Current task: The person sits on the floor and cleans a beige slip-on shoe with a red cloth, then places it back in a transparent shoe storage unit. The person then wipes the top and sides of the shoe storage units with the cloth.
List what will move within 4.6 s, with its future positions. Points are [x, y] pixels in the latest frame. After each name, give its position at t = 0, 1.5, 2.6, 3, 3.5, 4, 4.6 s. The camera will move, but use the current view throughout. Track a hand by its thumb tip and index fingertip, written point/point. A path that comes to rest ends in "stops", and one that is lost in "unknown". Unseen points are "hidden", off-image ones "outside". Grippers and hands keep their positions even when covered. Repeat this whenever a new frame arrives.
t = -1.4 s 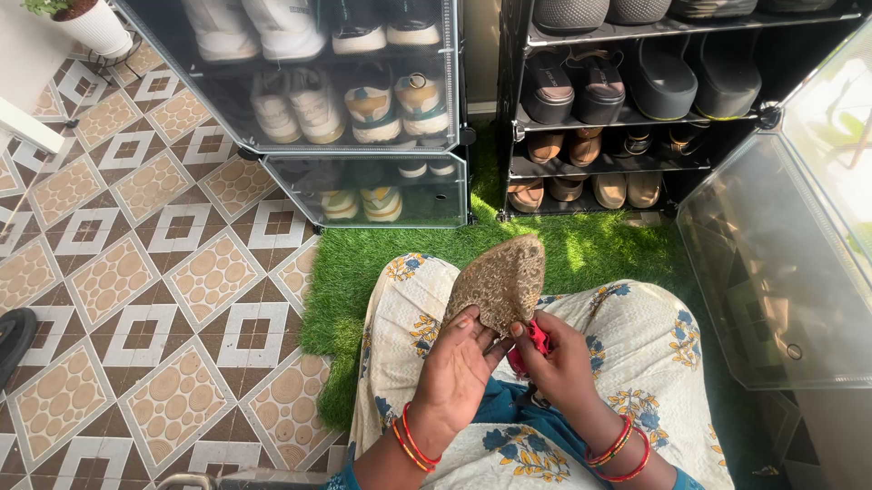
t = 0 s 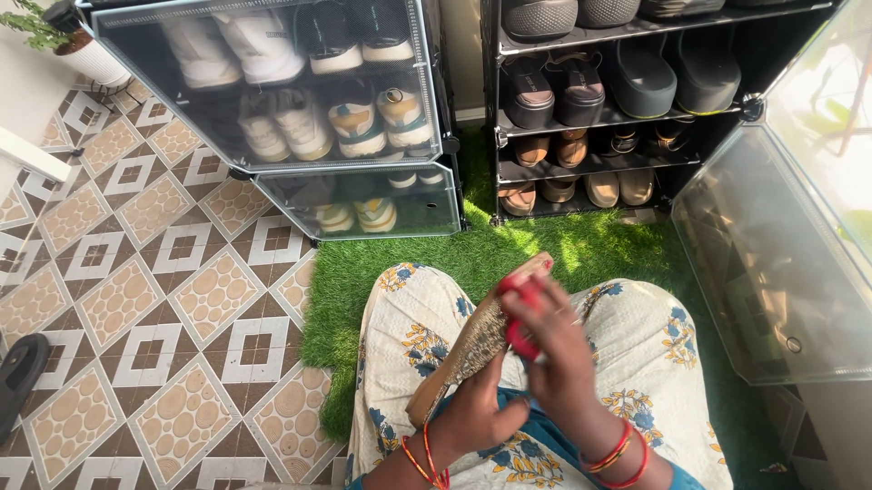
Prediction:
beige patterned slip-on shoe: [476, 343] [501, 318] [507, 309] [509, 282] [493, 269] [496, 283] [435, 302]
red cloth with black and white pattern: [520, 310] [630, 233] [529, 377] [531, 300] [518, 328] [553, 299] hidden
left hand: [521, 402]/[512, 331] [477, 395]/[487, 310] [437, 299]/[500, 284] [442, 297]/[513, 282] [426, 275]/[486, 255] [425, 298]/[440, 300] [400, 297]/[434, 274]
right hand: [534, 341]/[503, 299] [655, 255]/[637, 218] [550, 384]/[516, 352] [528, 341]/[533, 284] [502, 393]/[518, 338] [573, 333]/[558, 307] [514, 348]/[504, 355]

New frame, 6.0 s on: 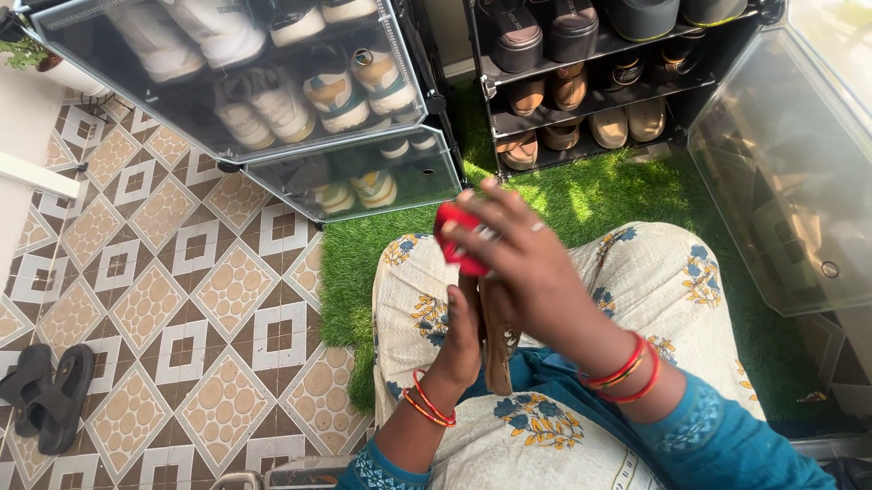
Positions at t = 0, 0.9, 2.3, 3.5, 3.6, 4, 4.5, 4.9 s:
beige patterned slip-on shoe: [493, 320] [411, 259] [473, 262] [468, 264] [476, 264] [487, 271] [462, 259] [415, 255]
red cloth with black and white pattern: [459, 238] [450, 349] [496, 330] [470, 313] [478, 303] [475, 298] [472, 292] [468, 318]
left hand: [445, 297]/[486, 258] [362, 265]/[421, 244] [437, 302]/[488, 273] [421, 301]/[490, 273] [431, 306]/[492, 274] [442, 306]/[505, 278] [420, 298]/[490, 268] [376, 281]/[425, 244]
right hand: [494, 264]/[461, 223] [503, 394]/[463, 369] [499, 331]/[506, 304] [493, 357]/[488, 306] [499, 339]/[486, 298] [467, 359]/[480, 289] [468, 364]/[484, 289] [488, 369]/[483, 339]

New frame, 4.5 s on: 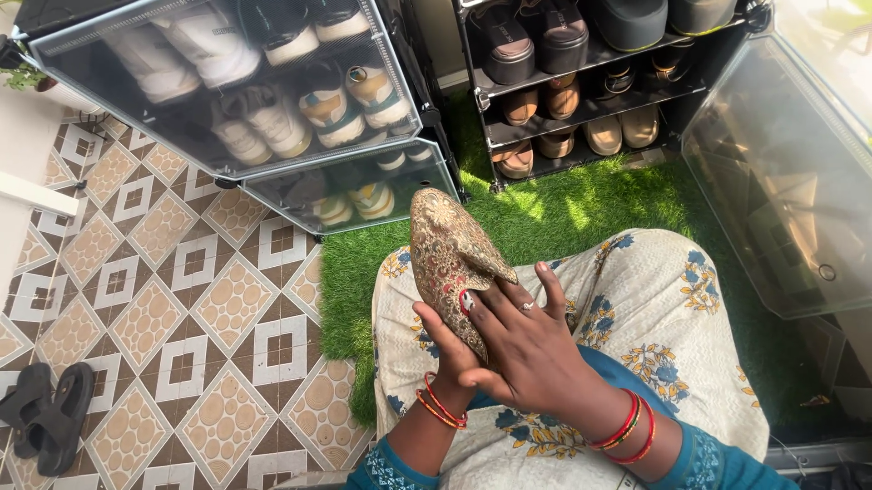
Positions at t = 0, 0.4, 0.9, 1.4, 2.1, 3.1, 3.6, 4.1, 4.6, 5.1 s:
beige patterned slip-on shoe: [456, 265] [409, 262] [417, 263] [421, 263] [525, 215] [551, 120] [544, 113] [537, 107] [531, 102] [531, 102]
red cloth with black and white pattern: [466, 301] [463, 327] [467, 346] [475, 333] [602, 262] [564, 112] [552, 110] [540, 109] [575, 203] [621, 300]
left hand: [415, 306]/[486, 274] [370, 289]/[420, 250] [384, 277]/[444, 249] [390, 273]/[434, 255] [485, 201]/[518, 189] [506, 126]/[513, 121] [508, 126]/[516, 121] [514, 137]/[515, 127] [530, 238]/[527, 216] [416, 317]/[429, 283]
right hand: [462, 374]/[479, 297] [484, 377]/[478, 348] [489, 364]/[462, 328] [507, 355]/[489, 334] [570, 277]/[586, 243] [535, 119]/[559, 100] [517, 101]/[535, 98] [521, 111]/[545, 91] [563, 200]/[573, 190] [628, 316]/[596, 271]

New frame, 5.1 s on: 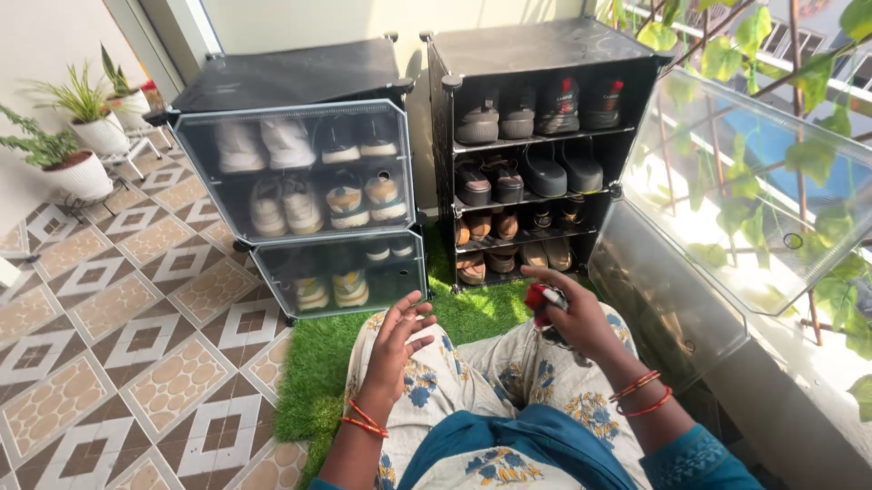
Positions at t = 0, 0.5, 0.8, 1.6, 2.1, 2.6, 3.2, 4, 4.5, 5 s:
red cloth with black and white pattern: [545, 301] [541, 210] hidden hidden [476, 253] hidden hidden hidden hidden hidden
left hand: [409, 315]/[418, 299] [406, 292]/[419, 278] [440, 275]/[451, 268] [464, 266]/[469, 266] [472, 243]/[460, 232] [482, 234]/[474, 218] [480, 223]/[477, 223] [474, 237]/[467, 244] [483, 231]/[478, 238] [486, 228]/[476, 229]
right hand: [549, 312]/[530, 282] [534, 219]/[526, 217] [499, 226]/[504, 223] [462, 227]/[468, 234] [481, 222]/[475, 235] [483, 225]/[485, 231] [499, 226]/[507, 221] [493, 203]/[499, 196] [506, 212]/[520, 194] [507, 228]/[519, 228]

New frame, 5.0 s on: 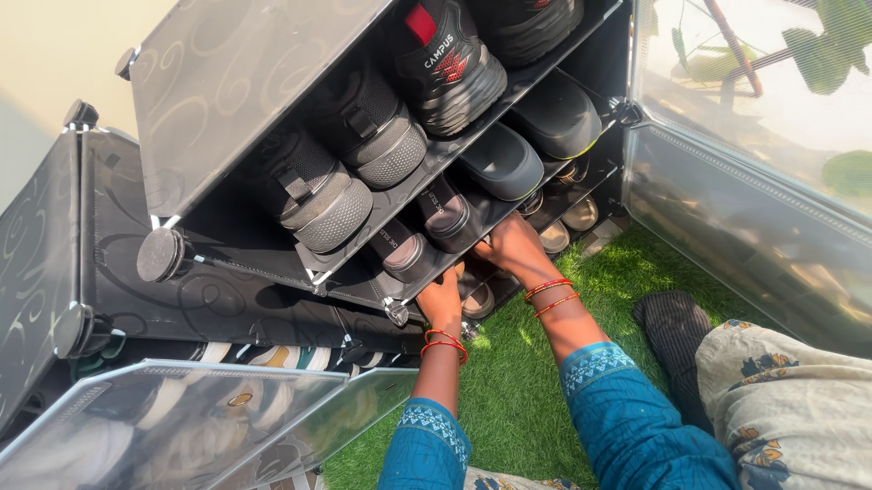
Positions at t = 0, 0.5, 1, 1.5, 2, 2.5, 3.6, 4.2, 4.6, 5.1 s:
red cloth with black and white pattern: hidden [485, 243] [413, 384] outside outside outside [170, 88] [175, 32] outside outside
left hand: [449, 261]/[435, 261] [456, 273]/[413, 269] [410, 393]/[409, 368] outside outside [202, 411]/[114, 383] [139, 161]/[59, 136] [169, 151]/[83, 132] [146, 47]/[73, 55] outside
right hand: [476, 249]/[493, 234] [478, 248]/[494, 220] [369, 398]/[402, 367] outside outside [50, 213]/outside [214, 143]/[183, 119] [200, 54]/[198, 44] [244, 72]/[213, 42] outside

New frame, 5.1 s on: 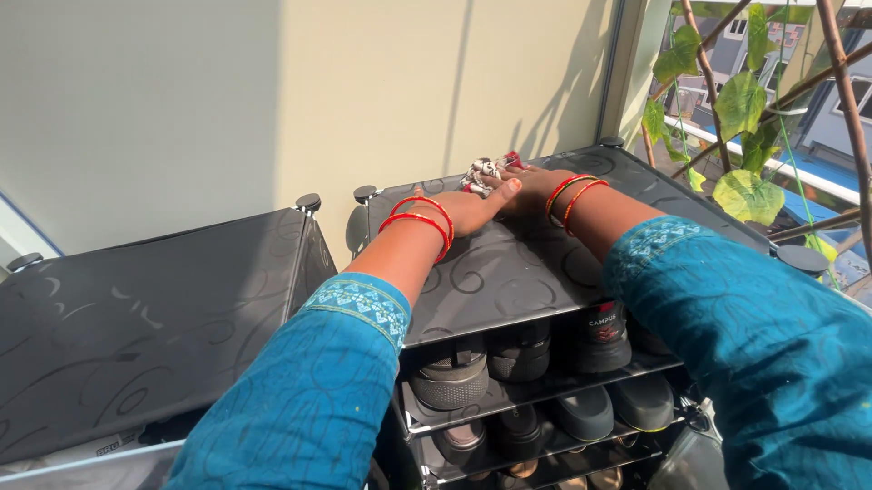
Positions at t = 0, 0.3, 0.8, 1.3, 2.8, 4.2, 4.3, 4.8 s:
red cloth with black and white pattern: [493, 173] [595, 136] [596, 138] [660, 181] [436, 415] outside outside outside
left hand: [514, 180]/[482, 204] [594, 159]/[544, 189] [652, 163]/[593, 176] [650, 203]/[614, 200] [425, 394]/[414, 357] outside outside outside
right hand: [533, 207]/[523, 186] [585, 163]/[588, 143] [606, 180]/[593, 163] [642, 202]/[650, 178] [445, 386]/[455, 355] outside outside outside

